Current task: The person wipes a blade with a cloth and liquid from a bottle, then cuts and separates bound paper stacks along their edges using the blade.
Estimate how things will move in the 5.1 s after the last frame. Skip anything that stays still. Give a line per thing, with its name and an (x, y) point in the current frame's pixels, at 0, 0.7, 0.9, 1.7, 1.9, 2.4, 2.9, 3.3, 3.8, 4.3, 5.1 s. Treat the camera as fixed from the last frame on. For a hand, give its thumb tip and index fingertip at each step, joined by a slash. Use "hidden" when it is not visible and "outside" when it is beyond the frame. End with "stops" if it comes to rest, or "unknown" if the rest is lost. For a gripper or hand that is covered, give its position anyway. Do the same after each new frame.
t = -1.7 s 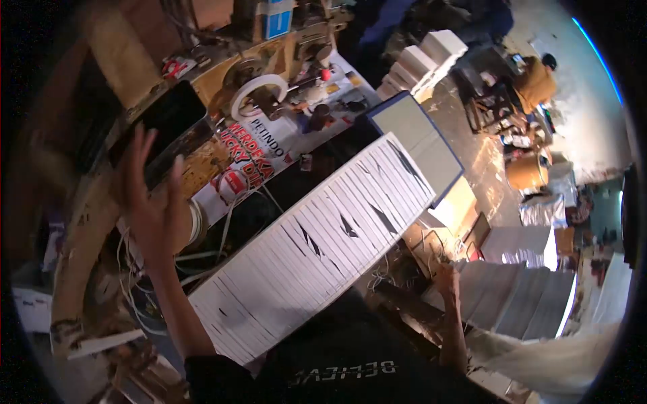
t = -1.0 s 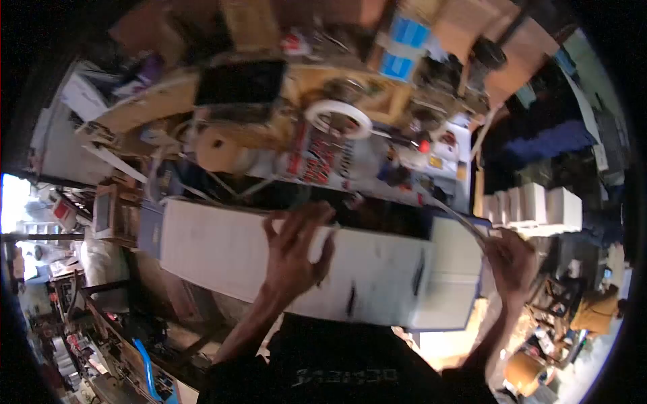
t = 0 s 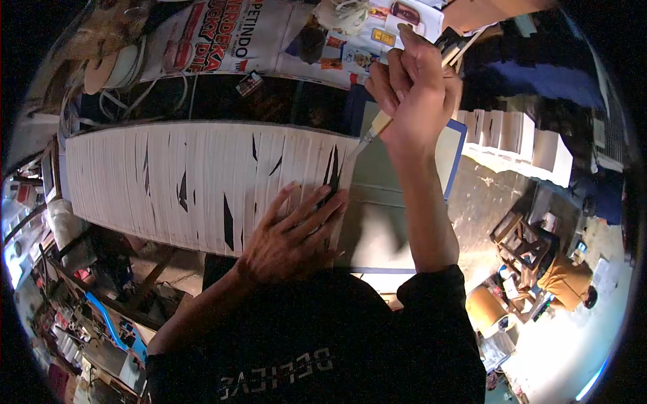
cream-handled utility knife: (402, 101) (386, 102) (383, 102) (386, 81) (387, 96) (359, 100) (356, 78) (391, 80) (347, 107) (349, 64) (324, 91)
left hand: (335, 253)/(341, 208) (337, 255)/(342, 208) (337, 254)/(342, 207) (333, 255)/(341, 207) (320, 234)/(332, 202) (320, 233)/(334, 202) (319, 231)/(333, 202) (317, 232)/(329, 202) (312, 236)/(318, 206) (312, 233)/(317, 202) (300, 229)/(305, 197)
right hand: (416, 39)/(398, 70) (393, 24)/(395, 73) (381, 31)/(387, 80) (399, 29)/(381, 44) (427, 23)/(393, 17) (359, 29)/(359, 70) (340, 30)/(331, 47) (393, 15)/(375, 32) (348, 34)/(343, 76) (339, 9)/(330, 41) (314, 18)/(322, 60)

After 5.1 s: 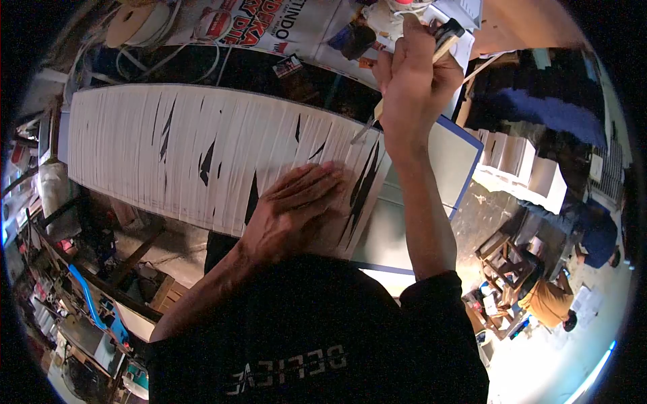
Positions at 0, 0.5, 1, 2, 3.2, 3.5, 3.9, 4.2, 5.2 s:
cream-handled utility knife: (399, 89) (399, 71) (411, 85) (377, 87) (403, 202) (459, 217) (467, 99) (468, 114) (360, 113)
left hand: (328, 218)/(341, 187) (330, 222)/(339, 186) (316, 216)/(328, 193) (319, 213)/(326, 183) (326, 211)/(332, 168) (369, 203)/(362, 145) (380, 200)/(346, 172) (392, 198)/(327, 204) (373, 199)/(323, 194)
right hand: (407, 22)/(404, 61) (400, 19)/(389, 48) (446, 16)/(433, 48) (386, 18)/(390, 65) (414, 219)/(418, 194) (453, 228)/(443, 220) (479, 125)/(469, 117) (476, 121)/(452, 113) (383, 94)/(338, 118)

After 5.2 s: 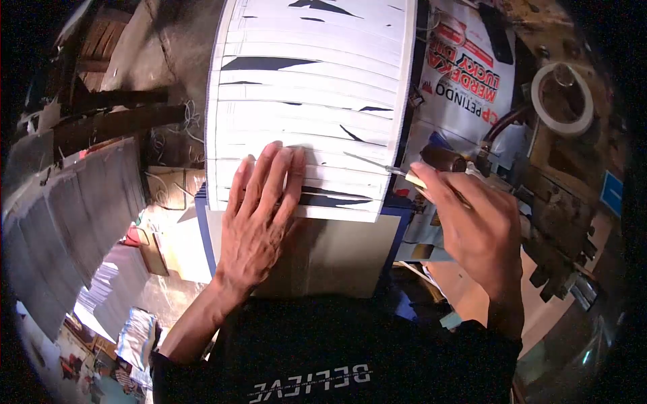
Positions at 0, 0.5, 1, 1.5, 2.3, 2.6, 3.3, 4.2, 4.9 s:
cream-handled utility knife: (423, 185) (411, 178) (403, 176) (402, 177) (393, 168) (405, 179) (387, 173) (422, 180) (415, 171)
left hand: (297, 215)/(299, 156) (317, 225)/(300, 156) (326, 234)/(300, 158) (329, 235)/(301, 155) (327, 235)/(300, 156) (334, 240)/(303, 158) (328, 231)/(303, 156) (331, 232)/(304, 156) (273, 129)/(270, 74)
right hand: (442, 204)/(420, 163) (434, 200)/(410, 159) (428, 197)/(395, 154) (431, 196)/(391, 155) (419, 185)/(381, 149) (419, 192)/(395, 156) (404, 181)/(377, 155) (437, 198)/(411, 159) (439, 183)/(415, 153)

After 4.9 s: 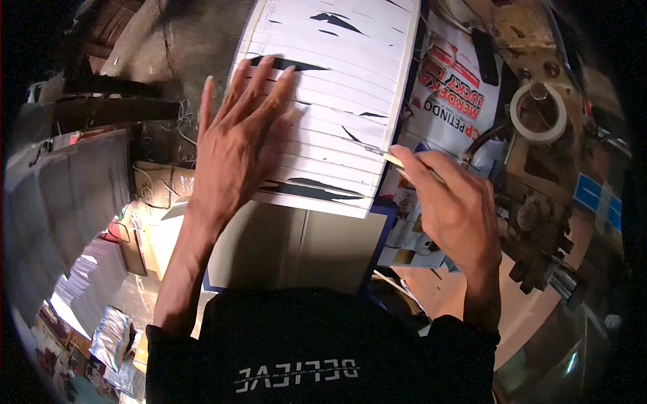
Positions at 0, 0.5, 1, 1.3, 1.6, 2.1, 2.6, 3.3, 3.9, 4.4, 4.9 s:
cream-handled utility knife: (406, 166) (392, 156) (459, 173) (397, 141) (395, 139) (470, 160) (404, 124) (474, 160) (409, 113) (441, 126) (432, 123)
right hand: (426, 177)/(408, 150) (410, 172)/(385, 137) (468, 187)/(460, 164) (402, 154)/(395, 129) (401, 148)/(392, 125) (476, 166)/(472, 151) (409, 133)/(398, 110) (483, 164)/(476, 149) (416, 120)/(407, 99) (452, 139)/(439, 113) (436, 132)/(428, 111)

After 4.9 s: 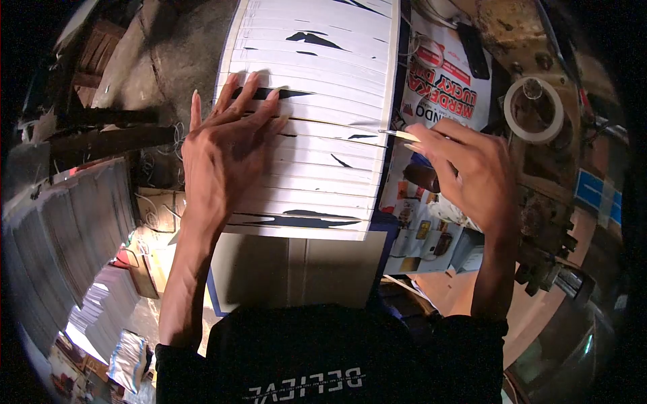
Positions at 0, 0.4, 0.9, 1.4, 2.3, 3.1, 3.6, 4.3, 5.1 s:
cream-handled utility knife: (423, 140) (419, 141) (426, 139) (418, 139) (437, 145) (427, 280) (478, 368) (489, 305) (455, 142)
right hand: (428, 149)/(417, 129) (429, 149)/(414, 128) (429, 149)/(418, 129) (429, 149)/(413, 128) (445, 149)/(430, 133) (427, 296)/(431, 280) (496, 387)/(504, 376) (553, 319)/(503, 338) (500, 136)/(475, 151)

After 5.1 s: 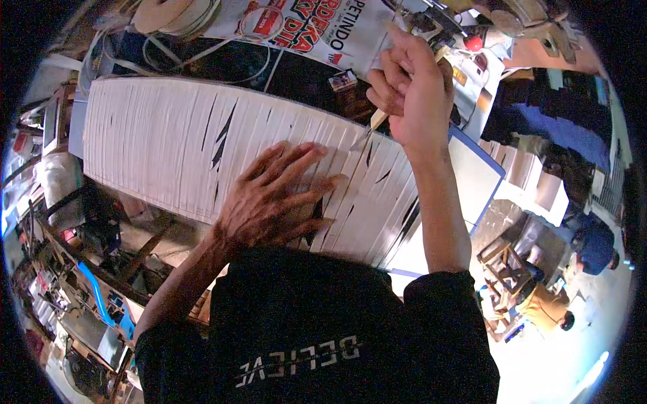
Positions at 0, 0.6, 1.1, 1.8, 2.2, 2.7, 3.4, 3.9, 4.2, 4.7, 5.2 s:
cream-handled utility knife: (398, 99) (396, 96) (392, 101) (391, 94) (424, 74) (384, 89) (410, 77) (369, 77) (360, 79) (363, 73) (350, 73)
right hand: (401, 30)/(413, 75) (402, 26)/(401, 59) (394, 29)/(400, 65) (400, 23)/(398, 61) (437, 23)/(426, 43) (387, 21)/(394, 61) (434, 13)/(435, 53) (375, 5)/(385, 45) (353, 16)/(361, 50) outside/(389, 43) (353, 1)/(360, 38)

